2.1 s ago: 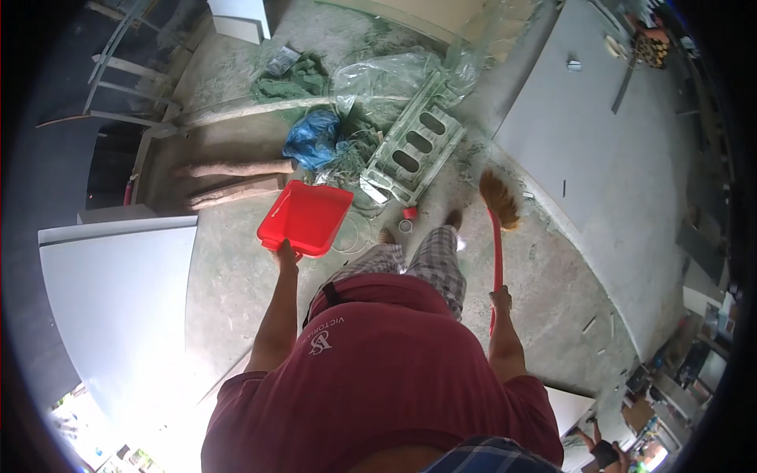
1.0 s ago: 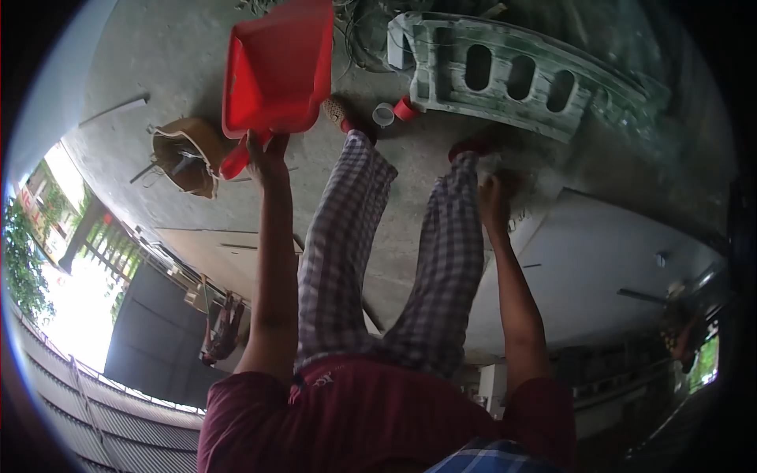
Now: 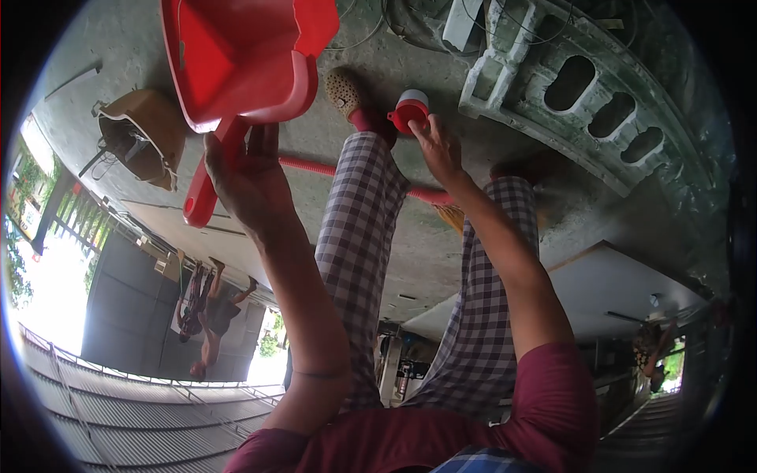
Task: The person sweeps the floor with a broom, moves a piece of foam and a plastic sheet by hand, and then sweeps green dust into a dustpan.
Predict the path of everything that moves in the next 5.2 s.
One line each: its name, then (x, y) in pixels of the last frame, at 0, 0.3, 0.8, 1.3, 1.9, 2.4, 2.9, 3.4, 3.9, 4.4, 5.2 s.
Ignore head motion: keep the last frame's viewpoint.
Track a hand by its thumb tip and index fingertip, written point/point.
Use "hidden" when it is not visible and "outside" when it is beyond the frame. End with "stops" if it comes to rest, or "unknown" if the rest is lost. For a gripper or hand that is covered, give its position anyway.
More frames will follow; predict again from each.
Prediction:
red plastic dustpan: (242, 65) (298, 3) outside (641, 108) outside (229, 2) (239, 69) stops
small red cup: (409, 116) (407, 114) (657, 223) (682, 241) stops
small white cup: (413, 99) (411, 98) (657, 208) (681, 229) stops
large white foam piece with oval holes: (580, 95) (580, 95) (580, 95) (580, 95) (591, 105) (637, 72) outside outside outside outside hidden
left hand: (208, 137)/(223, 111) (301, 111)/(302, 96) (681, 173)/(646, 122) (679, 214)/(674, 178) (627, 186)/(619, 150) (155, 278)/(186, 194) unknown
right hand: (424, 134)/(420, 127) (458, 105)/(455, 95) (677, 233)/(676, 230) (692, 249)/(689, 243) unknown

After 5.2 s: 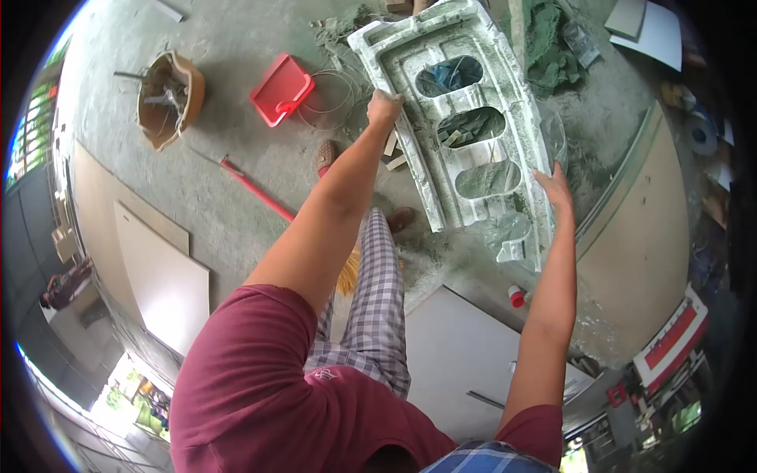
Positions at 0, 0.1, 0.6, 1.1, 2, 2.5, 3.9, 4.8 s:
red plastic dustpan: (282, 90) (282, 90) (282, 90) (282, 90) (282, 90) (282, 90) (282, 90) (228, 20)
straw broom with red handle: (284, 213) (284, 213) (284, 213) (284, 213) (284, 213) (284, 213) (284, 213) (287, 229)
large white foam piece with oval holes: (464, 124) (470, 126) (445, 144) (450, 198) (144, 101) (142, 98) (171, 78) (171, 78)
narrow white foam fragment: (538, 195) (549, 181) (547, 203) (440, 190) (130, 113) (129, 98) (174, 88) hidden
left hand: (399, 98)/(382, 99) (411, 98)/(393, 101) (397, 133)/(372, 131) (412, 207)/(391, 206) (138, 133)/(146, 138) (135, 128)/(140, 134) (277, 87)/(281, 97) (193, 54)/(194, 47)
right hand: (536, 170)/(554, 159) (549, 180)/(554, 164) (553, 182)/(564, 171) (530, 251)/(570, 228) (193, 174)/(236, 149) (210, 183)/(242, 166) (277, 244)/(275, 258) (275, 226)/(276, 230)

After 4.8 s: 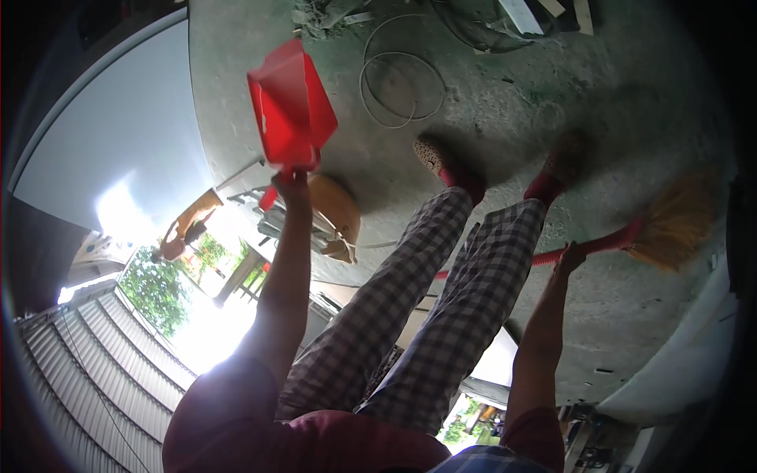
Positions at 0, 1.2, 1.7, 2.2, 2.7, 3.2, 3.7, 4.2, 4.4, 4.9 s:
red plastic dustpan: (291, 109) (312, 128) (322, 130) (326, 129) (334, 121) (382, 89) (371, 93) (444, 29) (453, 15) (440, 29)
straw broom with red handle: (585, 248) (632, 247) (632, 219) (641, 211) (641, 205) (657, 197) (673, 179) (651, 109) (626, 86) (547, 96)
bunch of wood scrap strips: (544, 14) (544, 14) (544, 14) (544, 14) (544, 14) (544, 14) (544, 14) outside outside (461, 7)
coiled wire loop: (401, 80) (401, 80) (401, 80) (401, 80) (401, 80) (339, 70) (371, 46) (446, 6) outside (468, 10)
left hand: (288, 167)/(286, 161) (276, 158)/(271, 150) (281, 164)/(277, 157) (283, 161)/(277, 152) (291, 151)/(285, 143) (324, 136)/(317, 129) (324, 135)/(319, 129) (403, 59)/(387, 50) (415, 42)/(399, 34) (412, 53)/(396, 44)
right hand: (572, 239)/(575, 243) (596, 267)/(606, 262) (594, 247)/(605, 239) (607, 237)/(618, 231) (608, 235)/(617, 228) (618, 233)/(629, 224) (647, 214)/(653, 207) (640, 129)/(655, 114) (617, 84)/(626, 72) (558, 161)/(579, 112)

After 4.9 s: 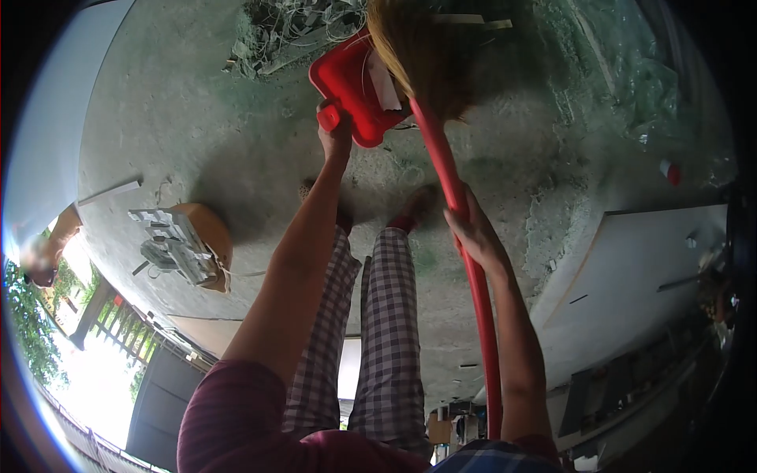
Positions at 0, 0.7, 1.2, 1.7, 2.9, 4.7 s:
red plastic dustpan: (355, 85) (360, 95) (312, 168) (209, 307) (200, 342) (142, 301)
straw broom with red handle: (450, 177) (469, 163) (422, 240) (322, 375) (181, 390) (729, 216)
bunch of wood scrap strips: (388, 80) (397, 74) (336, 143) (226, 258) (186, 341) hidden
coiled wire loop: (422, 111) (423, 124) hidden hidden (174, 176) (174, 176)
left hand: (345, 112)/(335, 100) (348, 119)/(337, 110) (310, 199)/(306, 185) (223, 332)/(219, 316) (187, 343)/(191, 345) (151, 352)/(146, 349)
right hand: (450, 211)/(461, 184) (465, 173)/(477, 139) (431, 291)/(439, 256) (366, 429)/(347, 415) (190, 408)/(181, 386) (703, 336)/(727, 215)

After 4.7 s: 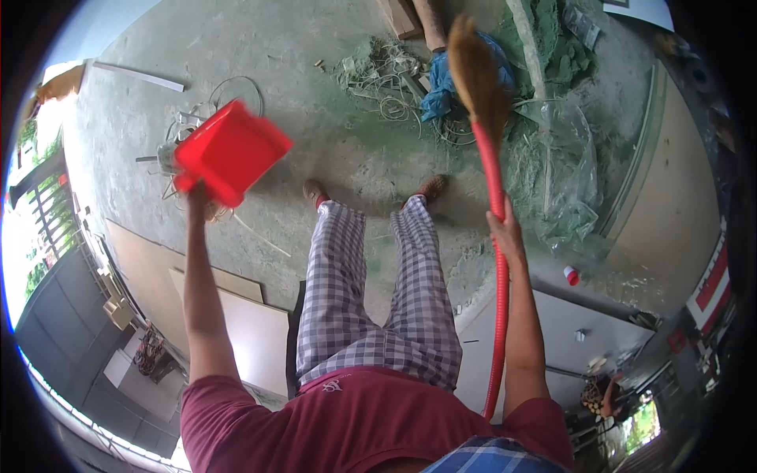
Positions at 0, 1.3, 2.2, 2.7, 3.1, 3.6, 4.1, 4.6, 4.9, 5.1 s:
red plastic dustpan: (231, 151) (380, 82) (378, 111) (295, 174) (186, 249) (159, 267) (152, 233) (145, 234) (145, 235) (138, 236)
straw broom with red handle: (493, 183) (492, 103) (437, 151) (371, 206) (202, 253) (158, 249) (138, 235) (131, 237) (156, 212) (155, 213)
blue plastic bag: (450, 85) (445, 80) (406, 108) (324, 161) (194, 221) (164, 246) (147, 208) (140, 199) (165, 179) (165, 179)
tangle of dusty wires and scraps: (384, 77) (419, 83) (398, 93) (320, 109) hidden hidden hidden (186, 208) stops
left hand: (206, 184)/(201, 180) (363, 89)/(361, 82) (377, 131)/(372, 123) (304, 201)/(296, 192) (198, 270)/(196, 264) (166, 272)/(164, 272) (152, 222)/(150, 221) (151, 225)/(145, 226) (147, 234)/(141, 235) (140, 238)/(136, 239)
right hand: (488, 213)/(502, 190) (488, 109)/(497, 101) (444, 170)/(449, 156) (387, 241)/(399, 213) (223, 278)/(221, 248) (168, 250)/(167, 238) (150, 241)/(151, 224) (139, 240)/(147, 226) (165, 214)/(171, 207) (165, 215)/(170, 206)

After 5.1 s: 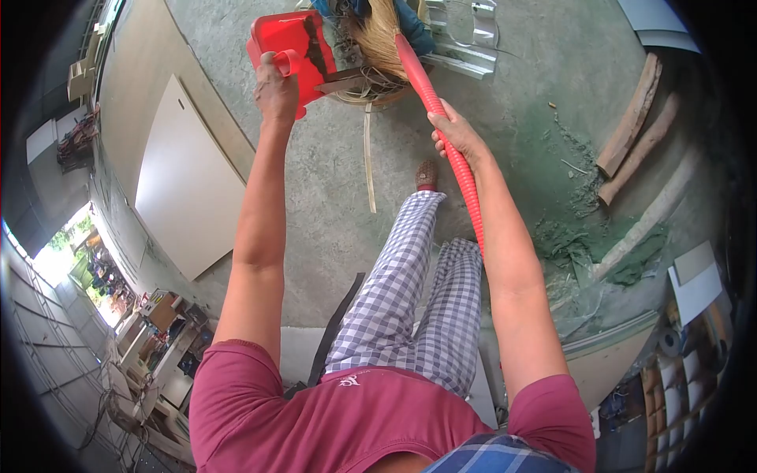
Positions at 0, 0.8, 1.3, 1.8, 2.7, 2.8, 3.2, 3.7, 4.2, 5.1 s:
red plastic dustpan: (290, 57) (251, 73) (404, 22) (587, 207) (611, 241) (610, 238) (608, 253) (606, 257) (612, 253) (625, 255)
straw broom with red handle: (428, 97) (455, 98) (619, 278) (556, 346) (606, 280) (599, 278) (590, 283) stops
clear plastic sheet: (574, 302) (574, 302) (574, 302) (574, 302) (574, 302) (574, 302) (574, 302) (592, 289) (601, 307) (520, 349)
left hand: (292, 65)/(280, 56) (219, 99)/(213, 89) (336, 84)/(308, 66) (582, 225)/(575, 203) (607, 266)/(600, 251) (608, 264)/(600, 251) (610, 283)/(603, 271) (613, 285)/(604, 274) (616, 282)/(609, 269) (630, 275)/(626, 261)
right hand: (431, 115)/(431, 103) (464, 137)/(462, 107) (593, 309)/(593, 283) (536, 358)/(538, 352) (598, 272)/(604, 272) (590, 271)/(596, 272) (598, 279)/(602, 280) (611, 298)/(609, 297) (617, 322)/(615, 322) (524, 413)/(521, 415)

